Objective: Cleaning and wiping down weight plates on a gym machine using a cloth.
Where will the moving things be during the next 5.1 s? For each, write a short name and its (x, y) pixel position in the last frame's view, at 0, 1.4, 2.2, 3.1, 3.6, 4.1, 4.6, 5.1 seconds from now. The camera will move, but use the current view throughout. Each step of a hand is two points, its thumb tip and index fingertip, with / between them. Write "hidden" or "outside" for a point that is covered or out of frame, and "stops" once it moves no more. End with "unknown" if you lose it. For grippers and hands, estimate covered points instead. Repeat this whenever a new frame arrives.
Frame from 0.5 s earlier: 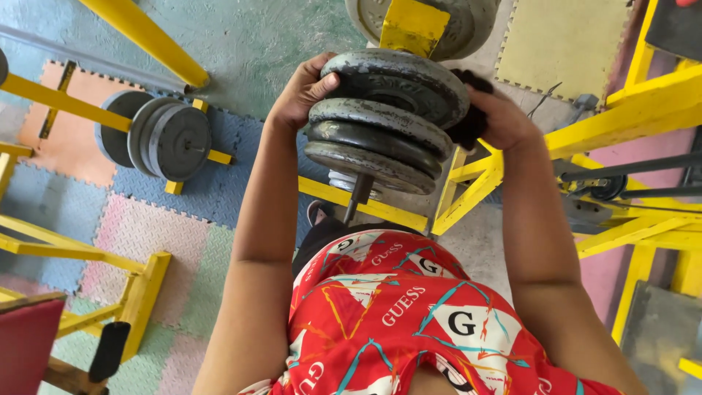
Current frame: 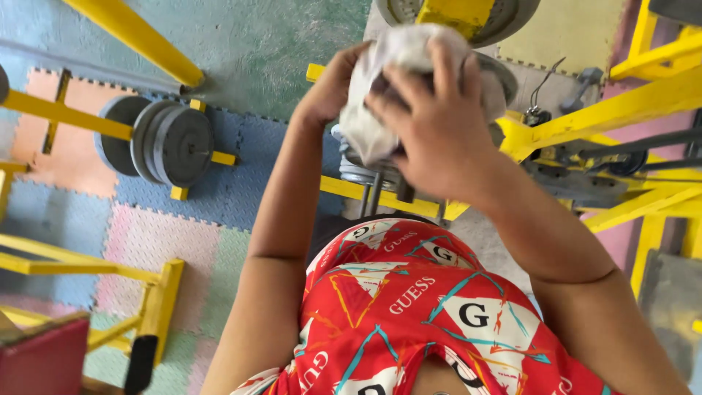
white and dark purple cloth: (400, 82) (494, 165) (525, 138) (429, 0) (353, 127) (342, 102) outside outside
single dark gray weight plate: (494, 79) (445, 72) (445, 72) (487, 38) (440, 16) (442, 17) (428, 7) (428, 7)
stack of three dark weight plates: hidden (430, 140) (425, 137) (417, 102) stops
left hand: (380, 63)/(397, 51) (387, 105)/(385, 32) (386, 99)/(388, 27) (398, 18)/(439, 39) (388, 4)/(445, 18) (377, 10)/(441, 24) outside outside
right hand: (396, 149)/(375, 95) (498, 160)/(486, 139) (503, 148)/(501, 147) outside/(430, 25) (341, 104)/(357, 120) (340, 92)/(357, 93) outside outside/(452, 14)

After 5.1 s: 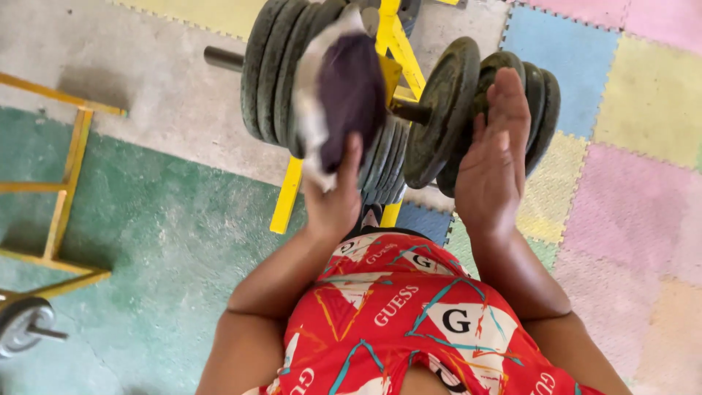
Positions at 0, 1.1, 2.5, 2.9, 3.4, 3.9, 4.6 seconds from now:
white and dark purple cloth: (340, 97) (423, 99) (411, 153) (420, 132) (464, 48) (426, 150) (427, 155)
left hand: (353, 167)/(349, 134) (418, 129)/(420, 115) (407, 184)/(417, 157) (415, 159)/(429, 131) (454, 70)/(461, 52) (415, 178)/(430, 135) (406, 174)/(424, 139)
right hand: (484, 138)/(508, 87) (428, 140)/(476, 92) (460, 52)/(478, 28) (446, 131)/(474, 90) (408, 192)/(447, 169) (450, 191)/(468, 170) (569, 126)/(575, 95)

